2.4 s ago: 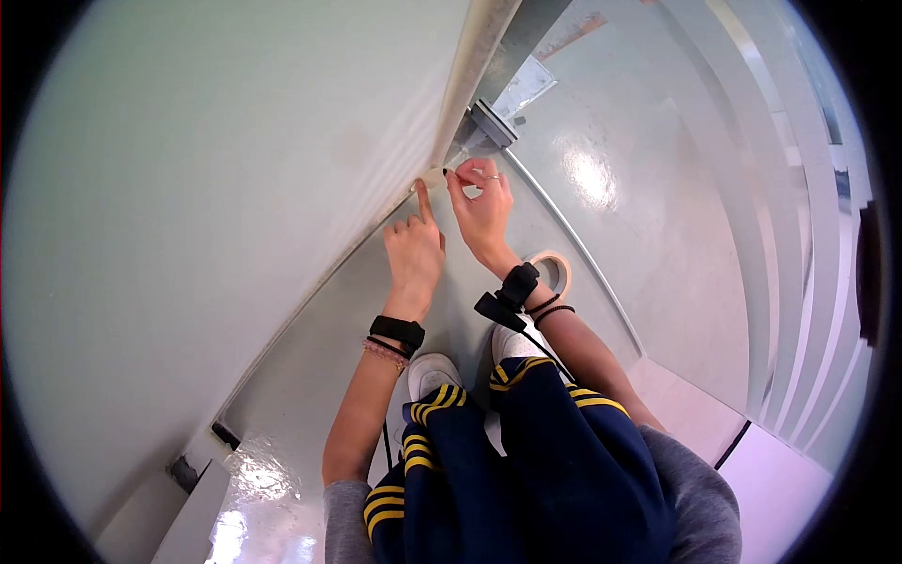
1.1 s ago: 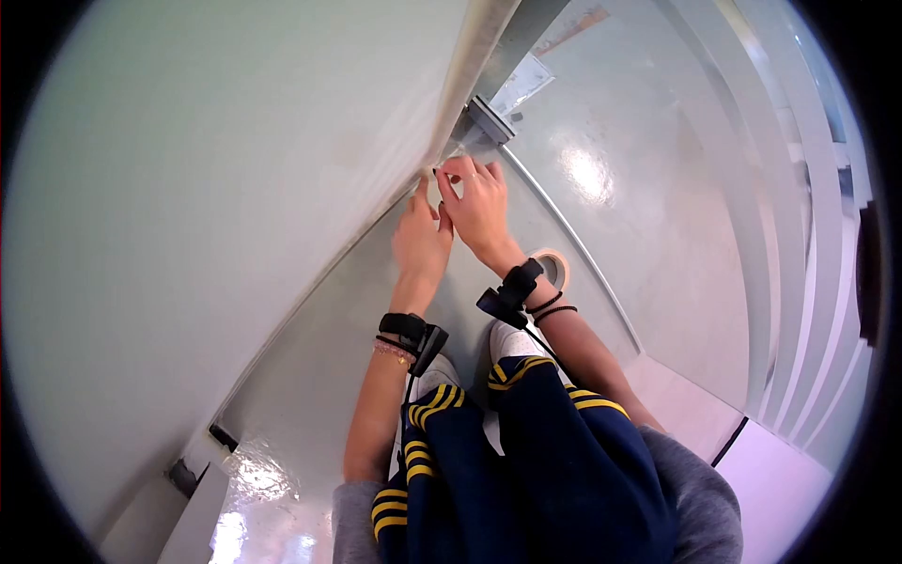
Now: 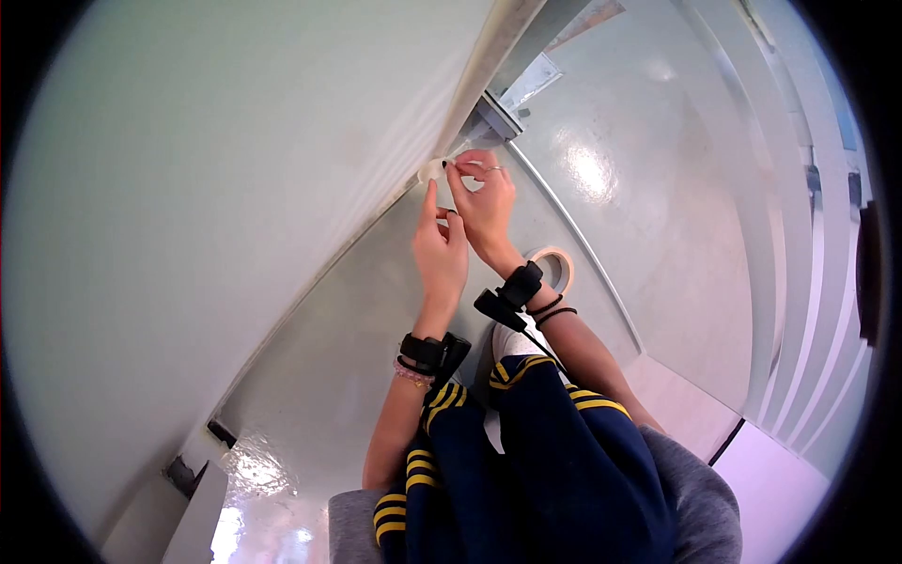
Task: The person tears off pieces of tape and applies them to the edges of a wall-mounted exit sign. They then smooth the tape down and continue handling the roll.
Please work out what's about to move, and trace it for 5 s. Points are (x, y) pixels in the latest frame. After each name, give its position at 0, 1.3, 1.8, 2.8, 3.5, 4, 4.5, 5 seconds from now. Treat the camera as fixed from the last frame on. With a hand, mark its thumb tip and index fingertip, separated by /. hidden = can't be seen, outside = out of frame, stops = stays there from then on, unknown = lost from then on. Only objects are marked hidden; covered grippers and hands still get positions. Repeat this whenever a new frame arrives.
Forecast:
short strip of masking tape: (431, 169) (432, 166) (435, 164) (438, 161) (441, 167) (450, 228) (445, 252) (435, 272)
left hand: (453, 212)/(432, 179) (445, 217)/(423, 172) (446, 211)/(426, 166) (422, 216)/(425, 167) (428, 220)/(425, 171) (431, 228)/(439, 214) (428, 266)/(440, 246) (424, 286)/(424, 256)
right hand: (452, 163)/(462, 158) (447, 161)/(452, 156) (449, 160)/(454, 156) (458, 164)/(462, 149) (466, 188)/(464, 149) (465, 222)/(461, 202) (458, 242)/(454, 213) (449, 263)/(444, 251)

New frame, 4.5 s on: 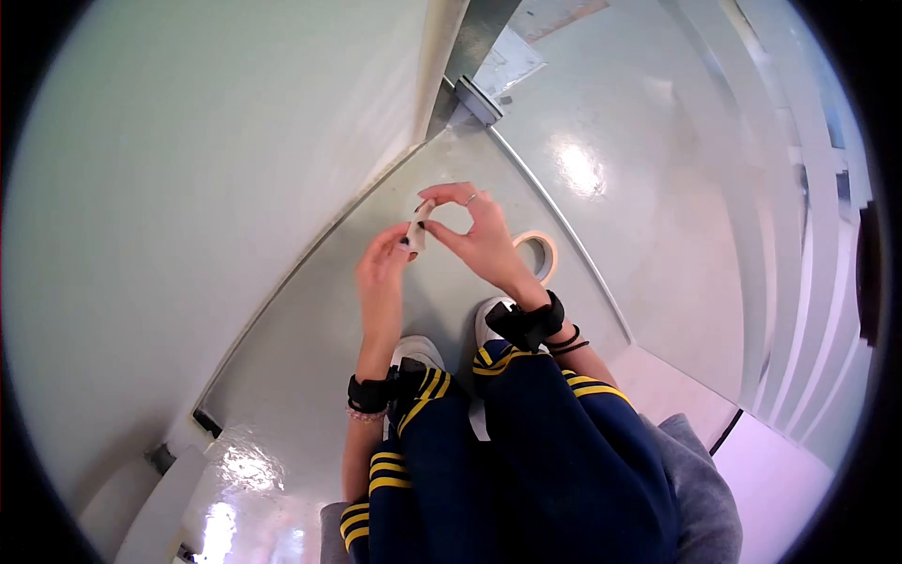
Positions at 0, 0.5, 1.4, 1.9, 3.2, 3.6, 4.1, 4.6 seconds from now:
short strip of masking tape: (419, 228) (410, 250) (404, 253) (404, 256) (391, 271) (366, 289) (331, 332) (128, 494)
left hand: (401, 242)/(415, 223) (400, 265)/(399, 235) (393, 268)/(383, 241) (392, 277)/(385, 248) (364, 276)/(370, 266) (342, 289)/(354, 273) (298, 316)/(325, 314) (280, 429)/(296, 418)
right hand: (431, 218)/(427, 189) (423, 241)/(418, 228) (428, 240)/(425, 225) (422, 245)/(419, 233) (416, 254)/(403, 245) (397, 279)/(390, 270) (353, 324)/(344, 322) (151, 475)/(128, 483)

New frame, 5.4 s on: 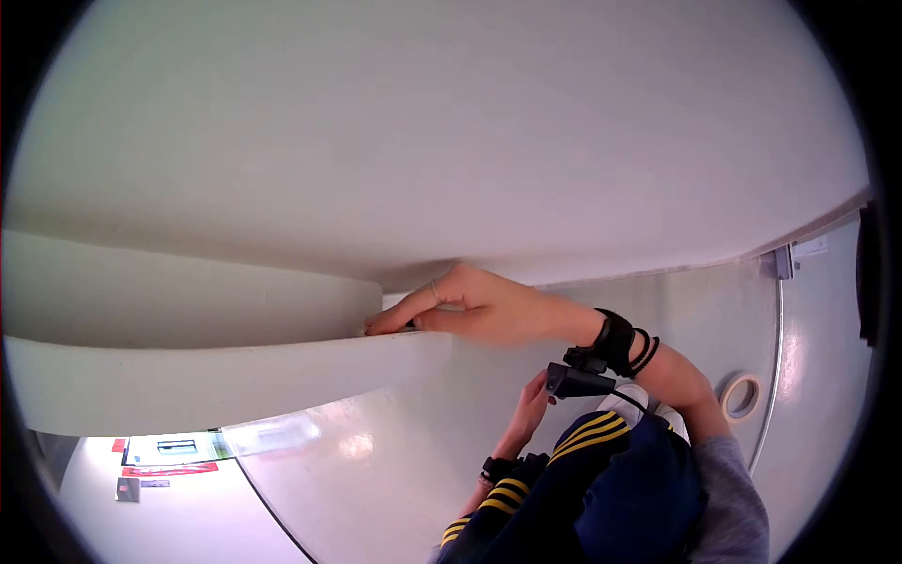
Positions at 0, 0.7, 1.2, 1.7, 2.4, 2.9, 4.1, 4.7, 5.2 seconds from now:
left hand: (550, 380)/(562, 378) (565, 382)/(574, 375) (592, 372)/(601, 371) (612, 371)/(619, 371) (589, 381)/(595, 379) (595, 389)/(599, 388) (553, 437)/(557, 431) (569, 435)/(574, 430) (563, 439)/(567, 432)
right hand: (417, 318)/(377, 321) (448, 299)/(385, 311) (464, 419)/(422, 341) (496, 411)/(452, 358) (406, 288)/(362, 315) (348, 340)/(349, 338) (484, 450)/(437, 407) (463, 360)/(460, 348) (469, 349)/(460, 346)

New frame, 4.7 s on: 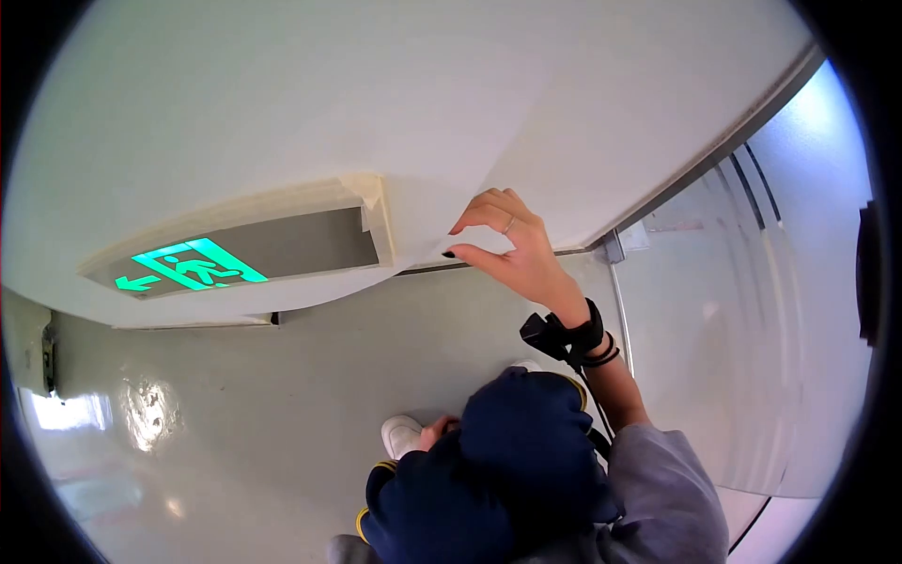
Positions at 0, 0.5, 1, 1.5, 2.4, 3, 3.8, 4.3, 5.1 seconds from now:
roll of beige masking tape: (607, 340) (607, 340) (607, 340) (607, 340) (607, 340) (607, 340) (607, 340) (607, 340) (510, 332)
left hand: (454, 419)/(456, 415) (453, 420)/(454, 413) (451, 420)/(455, 414) (451, 423)/(454, 417) (451, 423)/(450, 419) (625, 384)/(604, 377) (457, 424)/(454, 420) (443, 435)/(444, 432) (443, 331)/(443, 310)
right hand: (456, 244)/(460, 226) (461, 232)/(458, 226) (465, 231)/(461, 228) (462, 236)/(457, 232) (492, 265)/(480, 261) (478, 310)/(434, 261) (479, 267)/(459, 257) (549, 294)/(550, 290) (530, 300)/(524, 316)

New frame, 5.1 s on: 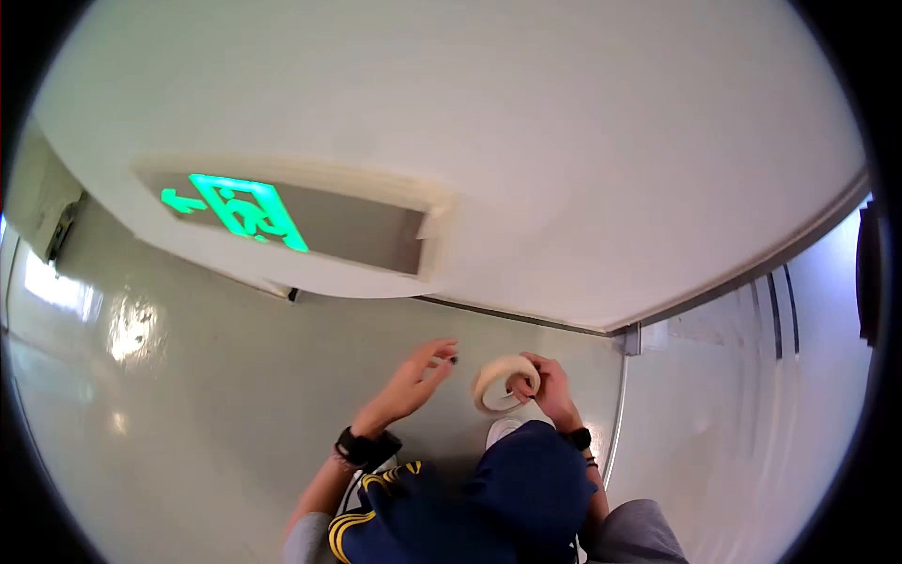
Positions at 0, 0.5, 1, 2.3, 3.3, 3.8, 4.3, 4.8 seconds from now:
roll of beige masking tape: (506, 384) (461, 415) (464, 405) (314, 393) (330, 418) (342, 416) (350, 418) (340, 411)
left hand: (448, 362)/(455, 344) (453, 406)/(453, 416) (399, 312)/(391, 239) (304, 370)/(317, 389) (318, 426)/(332, 430) (321, 407)/(340, 428) (342, 411)/(350, 428) (330, 408)/(341, 418)
right hand: (534, 361)/(524, 374) (466, 384)/(468, 399) (478, 380)/(483, 395) (365, 415)/(331, 391) (376, 413)/(353, 412) (377, 415)/(360, 415) (383, 415)/(366, 413) (370, 411)/(354, 411)

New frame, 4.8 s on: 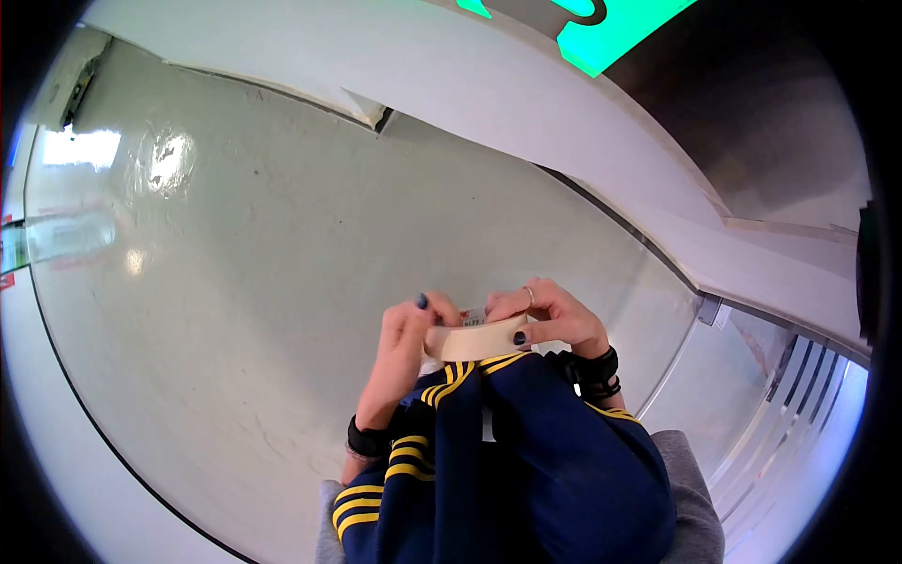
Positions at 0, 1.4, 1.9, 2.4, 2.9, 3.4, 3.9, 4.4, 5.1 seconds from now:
roll of beige masking tape: (476, 336) (470, 272) (483, 302) (478, 313) (474, 312) (478, 329) (531, 270) (521, 268) hidden
small torn piece of masking tape: hidden hidden hidden hidden hidden (447, 331) (438, 378) (443, 321) hidden
left hand: (446, 318)/(454, 332) (439, 295)/(405, 275) (436, 309)/(438, 307) (447, 324)/(438, 327) (446, 329)/(442, 323) (442, 365)/(445, 359) (434, 399)/(423, 397) (422, 330)/(426, 325) unknown
right hand: (516, 339)/(481, 327) (483, 309)/(471, 276) (502, 317)/(486, 296) (479, 326)/(467, 307) (472, 330)/(461, 311) (467, 334)/(461, 331) (545, 252)/(533, 260) (507, 288)/(511, 274) unknown

